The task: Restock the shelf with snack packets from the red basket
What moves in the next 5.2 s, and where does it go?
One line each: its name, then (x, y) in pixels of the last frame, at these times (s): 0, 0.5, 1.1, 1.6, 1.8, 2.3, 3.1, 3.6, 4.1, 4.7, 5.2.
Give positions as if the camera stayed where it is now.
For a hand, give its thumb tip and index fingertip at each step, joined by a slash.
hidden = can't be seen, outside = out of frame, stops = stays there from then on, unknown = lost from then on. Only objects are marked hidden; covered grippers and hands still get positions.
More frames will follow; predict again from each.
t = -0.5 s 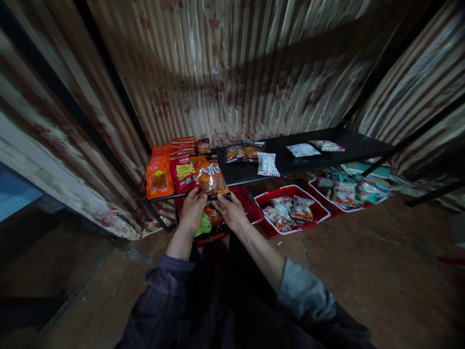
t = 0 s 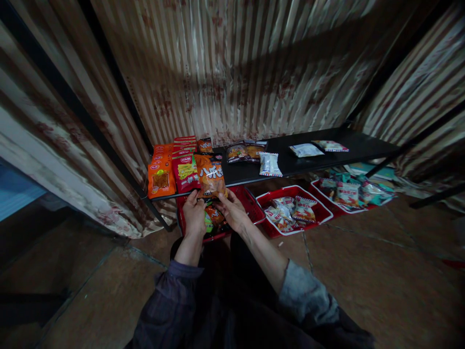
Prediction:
orange and black snack packet: (211, 176) (224, 186) (221, 187) (218, 190) (218, 193) (223, 191) (207, 198) (208, 199) (210, 202) (215, 208) (220, 198)
left hand: (203, 199)/(197, 188) (209, 202)/(204, 191) (204, 205)/(201, 201) (200, 203)/(197, 205) (199, 203)/(196, 202) (208, 202)/(208, 193) (204, 199)/(199, 192) (197, 189)/(197, 188) (199, 185)/(192, 185) (206, 186)/(200, 185) (207, 206)/(206, 200)
right hand: (220, 194)/(224, 190) (229, 176)/(229, 177) (225, 176)/(226, 177) (223, 176)/(224, 178) (223, 177)/(223, 178) (228, 174)/(231, 175) (220, 192)/(221, 189) (221, 202)/(220, 200) (223, 206)/(222, 203) (222, 184)/(220, 185) (227, 178)/(229, 181)

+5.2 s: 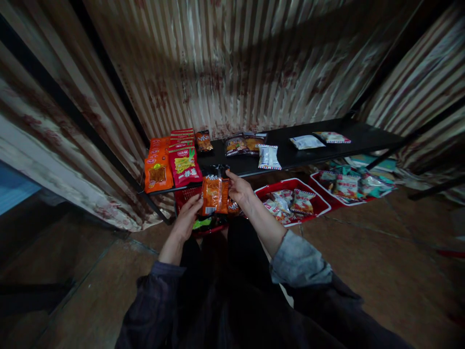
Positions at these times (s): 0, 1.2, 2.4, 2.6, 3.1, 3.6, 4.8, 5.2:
orange and black snack packet: (217, 192) (203, 182) (208, 181) (209, 183) (210, 183) (214, 181) (216, 186) (216, 185)
left hand: (203, 200)/(202, 195) (204, 202)/(198, 192) (210, 204)/(204, 193) (211, 204)/(205, 192) (212, 208)/(202, 191) (230, 212)/(225, 194) (215, 201)/(212, 197) (215, 205)/(211, 197)
right hand: (224, 172)/(226, 174) (215, 195)/(215, 188) (222, 188)/(220, 188) (221, 187)/(220, 187) (220, 189)/(220, 180) (219, 184)/(215, 181) (224, 200)/(221, 189) (223, 199)/(221, 188)

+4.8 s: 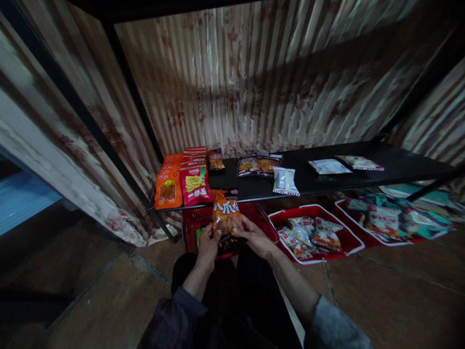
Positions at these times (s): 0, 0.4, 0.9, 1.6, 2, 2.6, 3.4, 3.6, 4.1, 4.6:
orange and black snack packet: (226, 212) (226, 212) (232, 208) (232, 208) (228, 211) (225, 214) (230, 181) (229, 174) (223, 163) (222, 164)
left hand: (224, 230)/(221, 224) (223, 234)/(220, 224) (227, 228)/(225, 220) (229, 227)/(226, 222) (226, 231)/(222, 224) (222, 238)/(219, 228) (225, 202)/(224, 195) (224, 191)/(222, 185) (221, 179)/(215, 171) (222, 180)/(216, 172)
right hand: (234, 231)/(231, 217) (233, 229)/(231, 216) (240, 225)/(237, 209) (239, 223)/(238, 209) (235, 229)/(235, 213) (233, 236)/(233, 215) (235, 197)/(238, 186) (233, 186)/(235, 178) (228, 173)/(230, 165) (226, 173)/(228, 166)

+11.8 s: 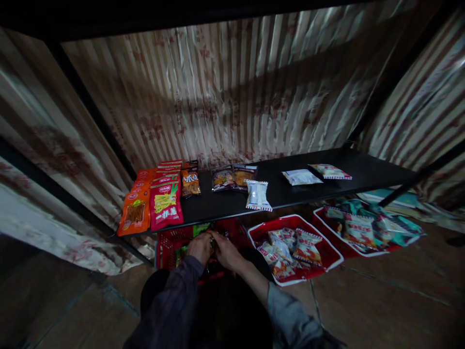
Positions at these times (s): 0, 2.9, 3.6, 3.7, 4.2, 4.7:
orange and black snack packet: hidden (215, 250) (209, 247) (208, 248) (200, 238) (195, 238)
right hand: (216, 248)/(206, 232) (219, 242)/(216, 246) (216, 256)/(216, 249) (214, 257)/(217, 249) (210, 253)/(213, 248) (212, 232)/(207, 223)

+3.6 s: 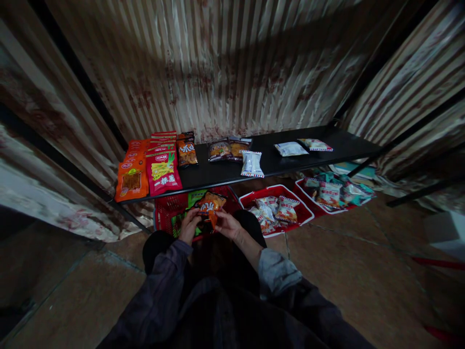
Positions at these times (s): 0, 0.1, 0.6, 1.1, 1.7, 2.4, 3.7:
orange and black snack packet: (209, 207) (208, 208) (203, 198) (200, 195) (205, 195) (209, 196) (205, 189)
left hand: (199, 217)/(199, 210) (199, 216)/(196, 210) (197, 202)/(191, 197) (196, 192)/(194, 179) (202, 179)/(197, 177) (202, 173)/(198, 174) (201, 176)/(198, 178)
right hand: (215, 215)/(215, 210) (214, 215)/(216, 209) (212, 210)/(214, 206) (216, 189)/(210, 183) (212, 196)/(205, 188) (210, 171)/(209, 172) (216, 166)/(211, 171)

